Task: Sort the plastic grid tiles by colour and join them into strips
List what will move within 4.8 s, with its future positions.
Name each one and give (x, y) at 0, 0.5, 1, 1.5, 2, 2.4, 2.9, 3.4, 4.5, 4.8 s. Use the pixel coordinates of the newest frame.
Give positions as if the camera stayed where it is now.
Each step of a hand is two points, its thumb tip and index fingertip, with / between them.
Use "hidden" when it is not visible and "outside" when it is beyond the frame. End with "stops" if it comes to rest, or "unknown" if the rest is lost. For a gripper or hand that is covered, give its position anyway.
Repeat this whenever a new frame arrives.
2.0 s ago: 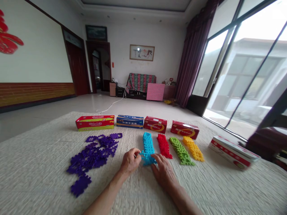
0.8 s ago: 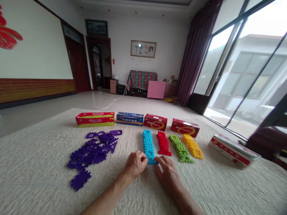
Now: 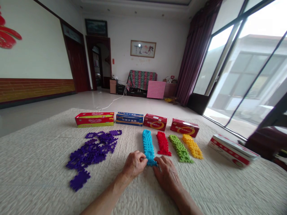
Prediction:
pile of purple grid tiles: (94, 149) (94, 149) (94, 149) (96, 148) (99, 151) (102, 155) (101, 155) (112, 153) stops
left hand: (144, 159)/(146, 160) (142, 157)/(143, 162) (127, 142)/(130, 146) (91, 135)/(91, 132) (98, 138)/(103, 134) (104, 144)/(111, 137) (91, 153)/(92, 147) (107, 147)/(108, 142) (103, 145)/(106, 144) (105, 141)/(107, 142)
right hand: (156, 166)/(153, 162) (156, 166)/(153, 161) (147, 163)/(144, 157) (114, 138)/(117, 132) (105, 136)/(107, 134) (113, 143)/(114, 140) (113, 159)/(115, 146) (121, 153)/(120, 145) (121, 156)/(120, 147) (121, 157)/(121, 145)

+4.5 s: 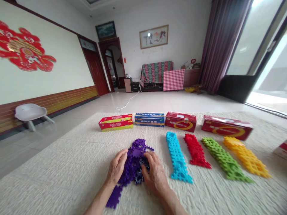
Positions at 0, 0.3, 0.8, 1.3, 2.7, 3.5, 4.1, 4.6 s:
pile of purple grid tiles: (135, 162) (137, 163) (130, 170) (130, 170) (116, 155) (112, 149) stops
solid purple square tile: (114, 196) (114, 196) (117, 191) (130, 175) hidden hidden hidden hidden
purple open-frame tile: hidden hidden hidden hidden (143, 142) (152, 137) (152, 136) (149, 136)
left hand: (126, 153)/(128, 151) (127, 149)/(129, 147) (117, 210)/(122, 168) (132, 185)/(131, 155) (138, 139)/(142, 137) stops
right hand: (145, 166)/(143, 155) (146, 167)/(144, 154) (146, 170)/(144, 155) (147, 170)/(144, 156) (150, 147)/(142, 142) (155, 135)/(153, 132) (157, 139)/(150, 134) (140, 160)/(145, 144)

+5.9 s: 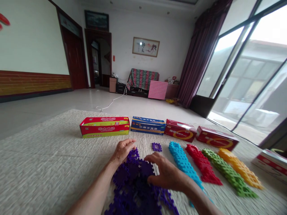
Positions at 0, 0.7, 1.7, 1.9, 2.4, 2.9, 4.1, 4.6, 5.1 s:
solid purple square tile: (146, 169) (156, 146) (156, 146) (156, 146) (156, 146) hidden hidden hidden hidden
purple open-frame tile: hidden hidden (141, 147) (153, 160) (155, 161) (156, 145) hidden hidden hidden
purple open-frame tile: hidden hidden hidden hidden hidden hidden (142, 154) (142, 155) (157, 145)
right hand: (152, 176)/(145, 160) (160, 153)/(155, 143) (145, 146)/(140, 148) (155, 153)/(151, 159) (160, 165)/(154, 158) (162, 150)/(156, 143) (147, 150)/(142, 148) (150, 156)/(142, 151) (165, 148)/(156, 142)

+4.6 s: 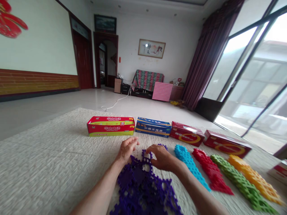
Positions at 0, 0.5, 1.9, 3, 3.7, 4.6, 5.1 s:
pile of purple grid tiles: (143, 189) (143, 189) (134, 190) stops
solid purple square tile: hidden hidden outside outside (161, 185) (162, 153) (162, 151)
purple open-frame tile: (147, 156) (162, 147) (164, 150) (164, 150) (164, 150) hidden hidden
left hand: (138, 141)/(139, 138) (138, 141)/(139, 139) (136, 161)/(138, 157) (135, 158)/(137, 155) stops
right hand: (155, 158)/(147, 153) (171, 151)/(161, 144) (145, 207)/(147, 170) outside (165, 177)/(158, 177) (168, 160)/(159, 144) (167, 157)/(160, 142)

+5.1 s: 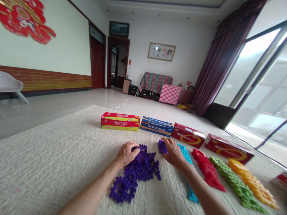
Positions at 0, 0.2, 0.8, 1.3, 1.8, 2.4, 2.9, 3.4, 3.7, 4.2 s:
purple open-frame tile: hidden hidden (154, 166) (169, 169) (167, 168) (164, 150) (164, 150) (164, 150) (164, 150) hidden
purple grid tile: hidden hidden hidden hidden hidden hidden hidden (145, 166) (149, 168) (165, 156)
right hand: (166, 153)/(161, 139) (166, 153)/(162, 140) (152, 166)/(149, 162) (170, 159)/(163, 159) (172, 174)/(167, 168) (169, 157)/(164, 151) (166, 155)/(162, 151) (147, 169)/(140, 163) (150, 170)/(144, 169) (169, 152)/(164, 154)

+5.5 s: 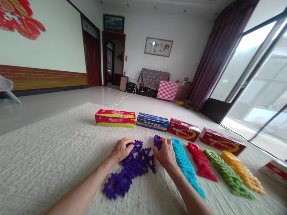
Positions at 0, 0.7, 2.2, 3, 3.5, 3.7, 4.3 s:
pile of purple grid tiles: (132, 166) (132, 166) (137, 162) (138, 160) (140, 156) (139, 154) (137, 154)
left hand: (132, 145)/(135, 144) (132, 143)/(135, 143) (131, 174)/(131, 158) (133, 170)/(133, 162) (135, 157)/(136, 150) (136, 157)/(136, 150) (134, 154)/(133, 150)
right hand: (157, 146)/(159, 140) (156, 154)/(155, 146) (152, 176)/(152, 163) (154, 176)/(152, 163) (154, 177)/(150, 165) (154, 174)/(150, 163) (151, 169)/(146, 164)

